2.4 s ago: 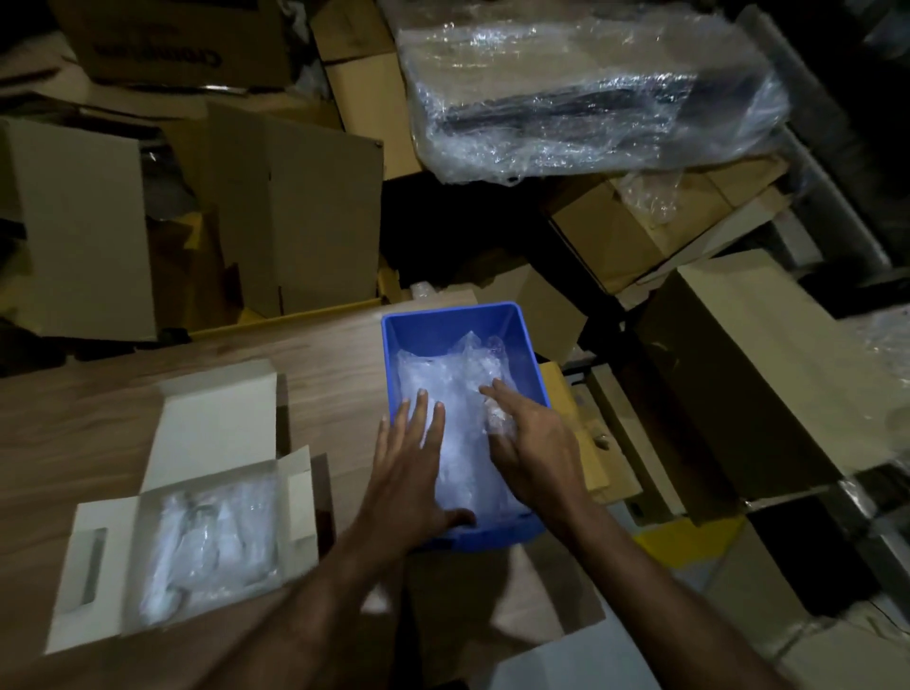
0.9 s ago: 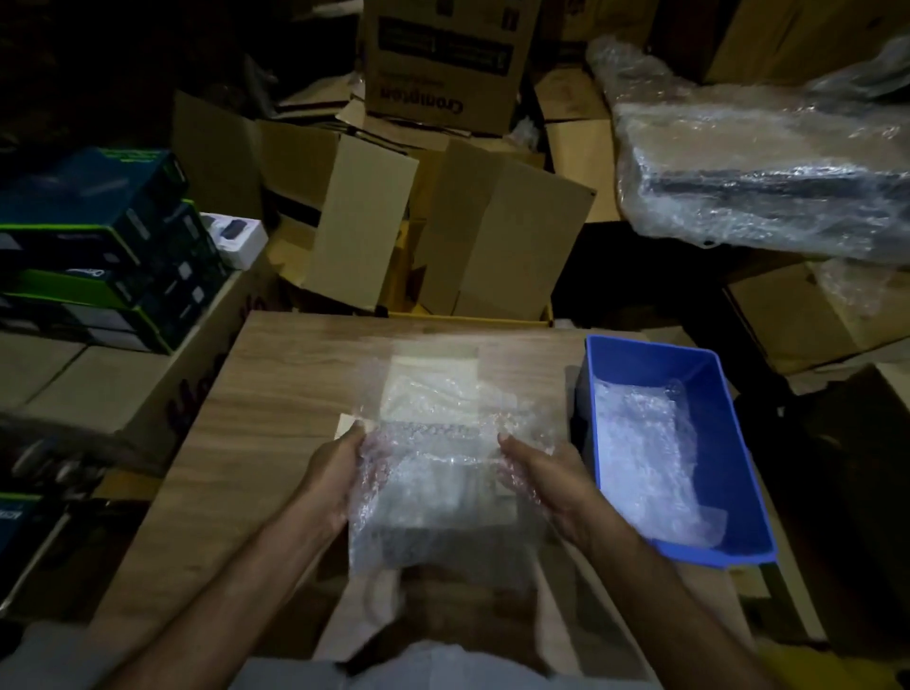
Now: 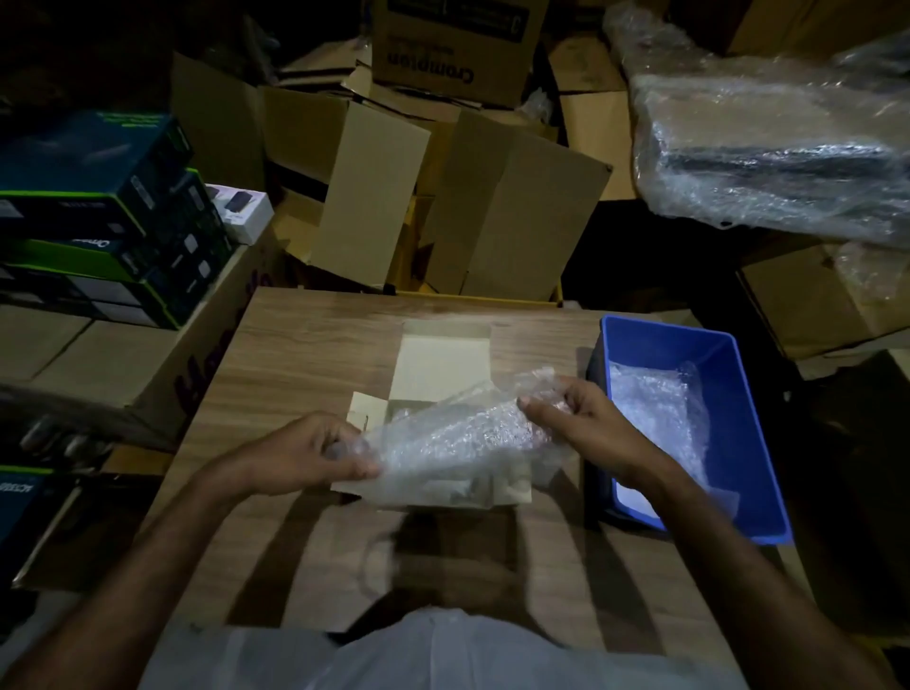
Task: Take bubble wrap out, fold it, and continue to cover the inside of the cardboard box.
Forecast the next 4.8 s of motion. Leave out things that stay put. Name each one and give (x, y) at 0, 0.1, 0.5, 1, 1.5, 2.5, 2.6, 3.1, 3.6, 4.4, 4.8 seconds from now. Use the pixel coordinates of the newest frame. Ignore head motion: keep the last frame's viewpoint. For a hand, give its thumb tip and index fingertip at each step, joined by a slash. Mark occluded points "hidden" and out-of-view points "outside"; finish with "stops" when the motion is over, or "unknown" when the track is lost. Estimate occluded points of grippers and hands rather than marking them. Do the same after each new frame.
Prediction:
clear bubble wrap sheet: (455, 441) (455, 444) (445, 451) (440, 456) (447, 476) (435, 464) (435, 464) (434, 472) (428, 471) (427, 456) (427, 456)
left hand: (380, 471)/(377, 474) (382, 496)/(403, 464) (427, 420)/(393, 354) (422, 442)/(419, 432) (402, 430)/(425, 441) (452, 412)/(460, 420) (460, 408)/(469, 416) (462, 449)/(472, 435) (456, 447)/(486, 429) (505, 440)/(510, 406) (645, 449)/(627, 416)
right hand: (524, 400)/(522, 413) (508, 383)/(503, 396) (486, 428)/(468, 425) (473, 452)/(477, 452) (487, 450)/(469, 454) (470, 471)/(472, 457) (469, 469)/(468, 460) (447, 481)/(461, 459) (451, 477)/(473, 453) (549, 440)/(561, 401) (671, 501)/(677, 443)

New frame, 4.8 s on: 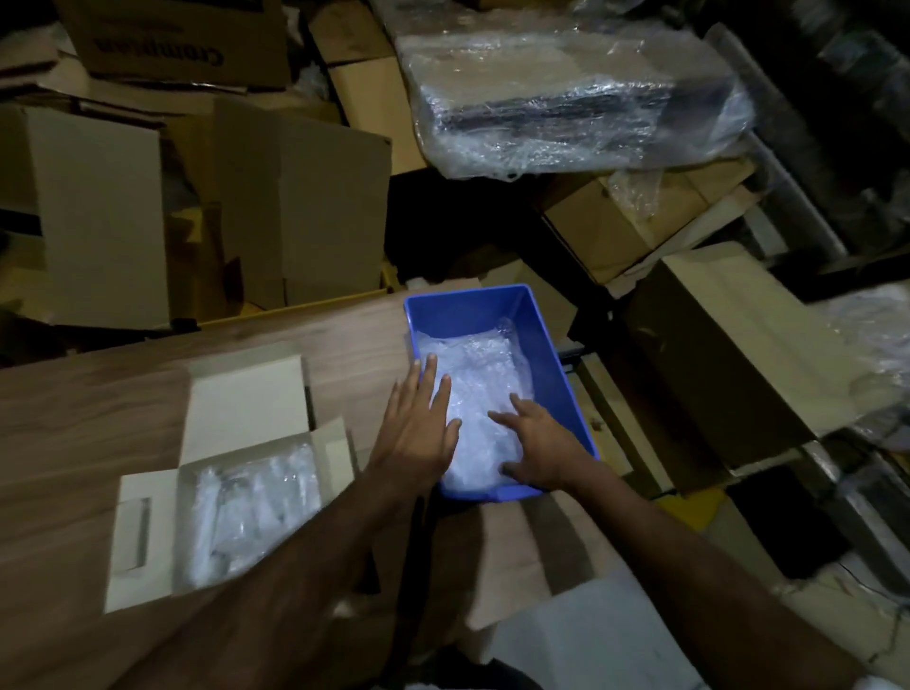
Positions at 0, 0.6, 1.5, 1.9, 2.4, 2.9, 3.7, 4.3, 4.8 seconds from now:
clear bubble wrap sheet: (479, 398) (485, 393) (339, 415) (260, 531) (218, 565) (208, 541) (214, 522) (206, 529) (213, 518)
left hand: (454, 429)/(439, 398) (469, 447)/(451, 374) (266, 429)/(282, 410) (141, 462)/(175, 482) (93, 514)/(39, 460) (121, 577)/(113, 556) (92, 563)/(102, 517) (111, 540)/(106, 487) (143, 517)/(146, 521)
right hand: (498, 466)/(494, 406) (511, 390)/(497, 371) (393, 379)/(387, 380) (293, 493)/(290, 497) (336, 482)/(329, 452) (286, 503)/(291, 507) (301, 447)/(291, 428) (297, 465)/(290, 449) (275, 461)/(277, 467)

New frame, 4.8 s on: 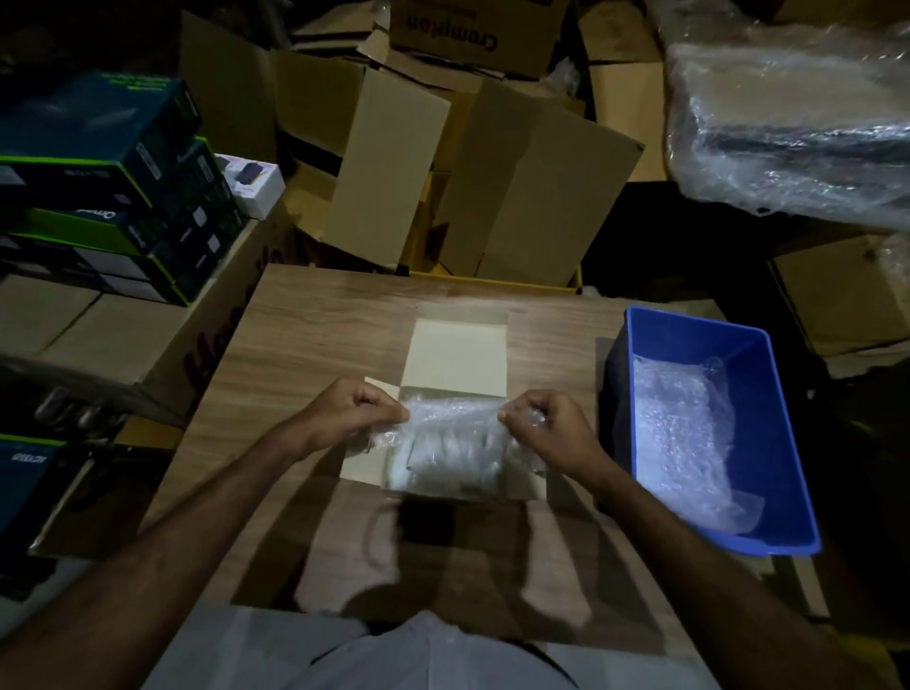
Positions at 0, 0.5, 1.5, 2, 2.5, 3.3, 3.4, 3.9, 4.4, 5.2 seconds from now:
clear bubble wrap sheet: (685, 441) (685, 441) (685, 441) (685, 441) (685, 441) (685, 441) (685, 441) (685, 441) (711, 435) (692, 436)
left hand: (404, 418)/(403, 422) (395, 412)/(402, 407) (443, 460)/(446, 394) (459, 439)/(454, 386) (602, 438)/(594, 390) (646, 439)/(655, 386) (644, 439)/(653, 388) (648, 444)/(656, 385) (683, 470)/(678, 396) (645, 460)/(660, 390)
right hand: (506, 414)/(508, 420) (500, 427)/(495, 427) (461, 470)/(474, 404) (483, 447)/(492, 390) (642, 439)/(657, 393) (693, 473)/(672, 466) (699, 474)/(676, 469) (689, 476)/(673, 468) (748, 450)/(728, 428) (698, 454)/(687, 448)

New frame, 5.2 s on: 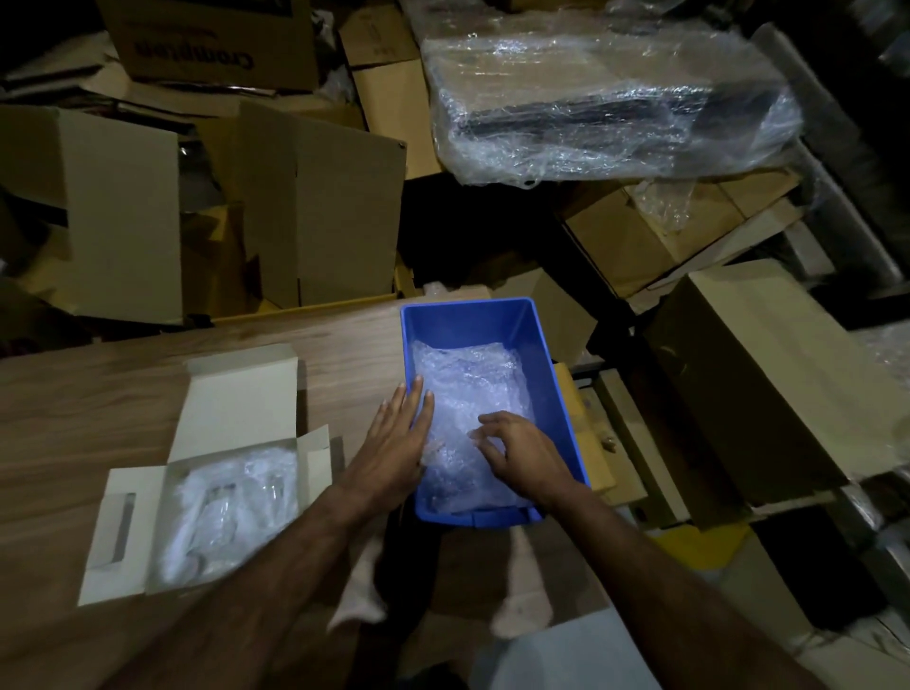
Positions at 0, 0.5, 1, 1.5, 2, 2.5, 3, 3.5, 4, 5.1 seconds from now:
clear bubble wrap sheet: (472, 421) (462, 412) (334, 396) (199, 474) (140, 546) (130, 546) (100, 538) (125, 566) (186, 539) (203, 520)
left hand: (435, 459)/(429, 386) (458, 423)/(448, 350) (285, 374)/(309, 365) (140, 450)/(156, 459) (43, 487)/(76, 542) (47, 505)/(42, 466) (28, 524)/(43, 527) (48, 567)/(89, 539) (131, 554)/(160, 546) (173, 553)/(181, 499)
right hand: (477, 438)/(472, 434) (479, 404)/(471, 394) (401, 395)/(380, 366) (219, 428)/(237, 446) (164, 442)/(174, 467) (191, 528)/(201, 481) (187, 502)/(195, 499) (198, 528)/(213, 508) (242, 536)/(261, 542) (253, 540)/(240, 469)

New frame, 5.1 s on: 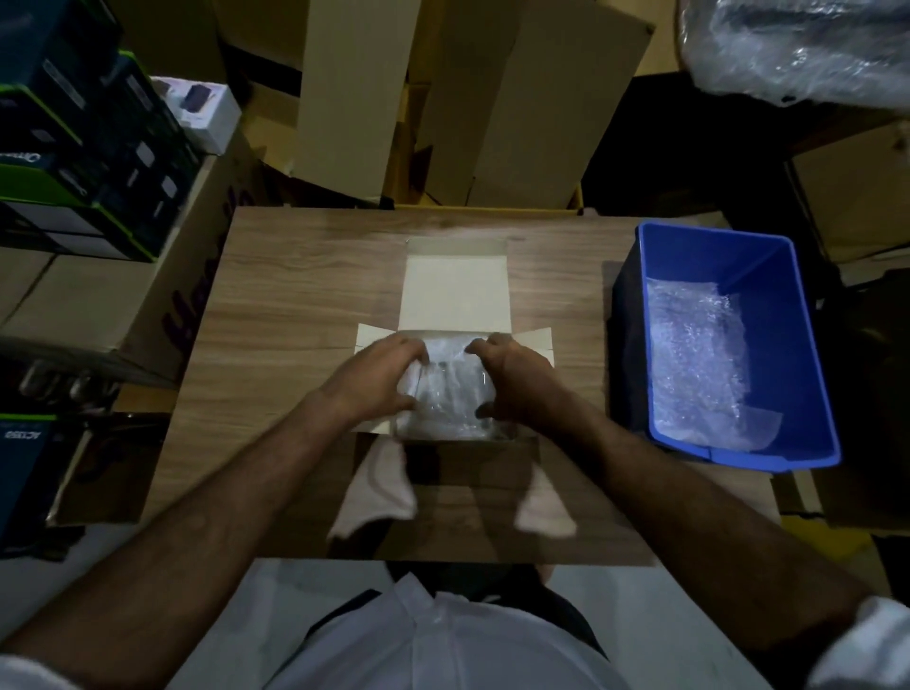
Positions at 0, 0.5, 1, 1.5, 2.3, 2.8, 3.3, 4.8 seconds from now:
clear bubble wrap sheet: (448, 388) (454, 387) (485, 388) (485, 388) (485, 388) (485, 388) hidden hidden
clear bubble wrap sheet: (700, 363) (700, 363) (700, 363) (700, 363) (745, 354) (675, 345) (522, 389) (431, 417)
left hand: (418, 409)/(425, 365) (420, 412)/(444, 352) (501, 391)/(497, 319) (652, 368)/(670, 325) (702, 399)/(717, 317) (619, 309)/(633, 286) (423, 312)/(437, 326) (354, 384)/(367, 381)
right hand: (483, 417)/(473, 352) (478, 418)/(469, 340) (541, 381)/(553, 317) (733, 422)/(758, 346) (777, 358)/(773, 312) (780, 359)/(748, 326) (575, 362)/(565, 342) (508, 405)/(508, 391)

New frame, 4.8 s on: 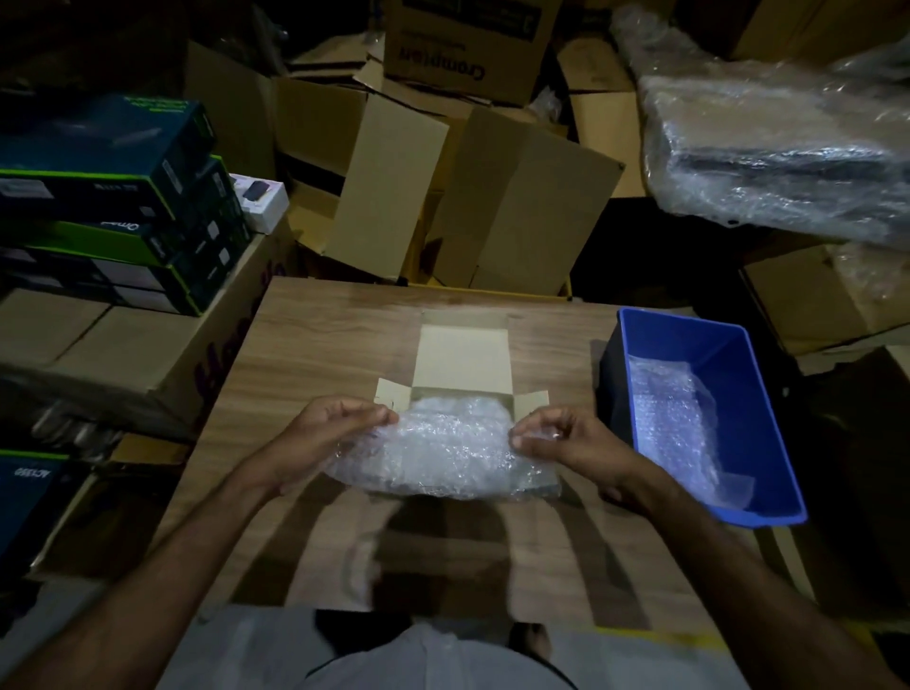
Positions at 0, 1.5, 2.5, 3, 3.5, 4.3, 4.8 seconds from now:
clear bubble wrap sheet: (448, 452) (463, 438) (461, 437) (461, 441) (464, 439) (494, 435) (494, 435)
left hand: (387, 417)/(394, 418) (413, 473)/(421, 470) (420, 469)/(443, 402) (414, 483)/(451, 404) (434, 453)/(447, 402) (508, 429)/(498, 376) (664, 427)/(656, 390)
right hand: (515, 444)/(515, 434) (506, 476)/(487, 469) (496, 484)/(477, 423) (498, 462)/(477, 392) (488, 482)/(484, 397) (544, 434)/(549, 382) (692, 470)/(699, 423)

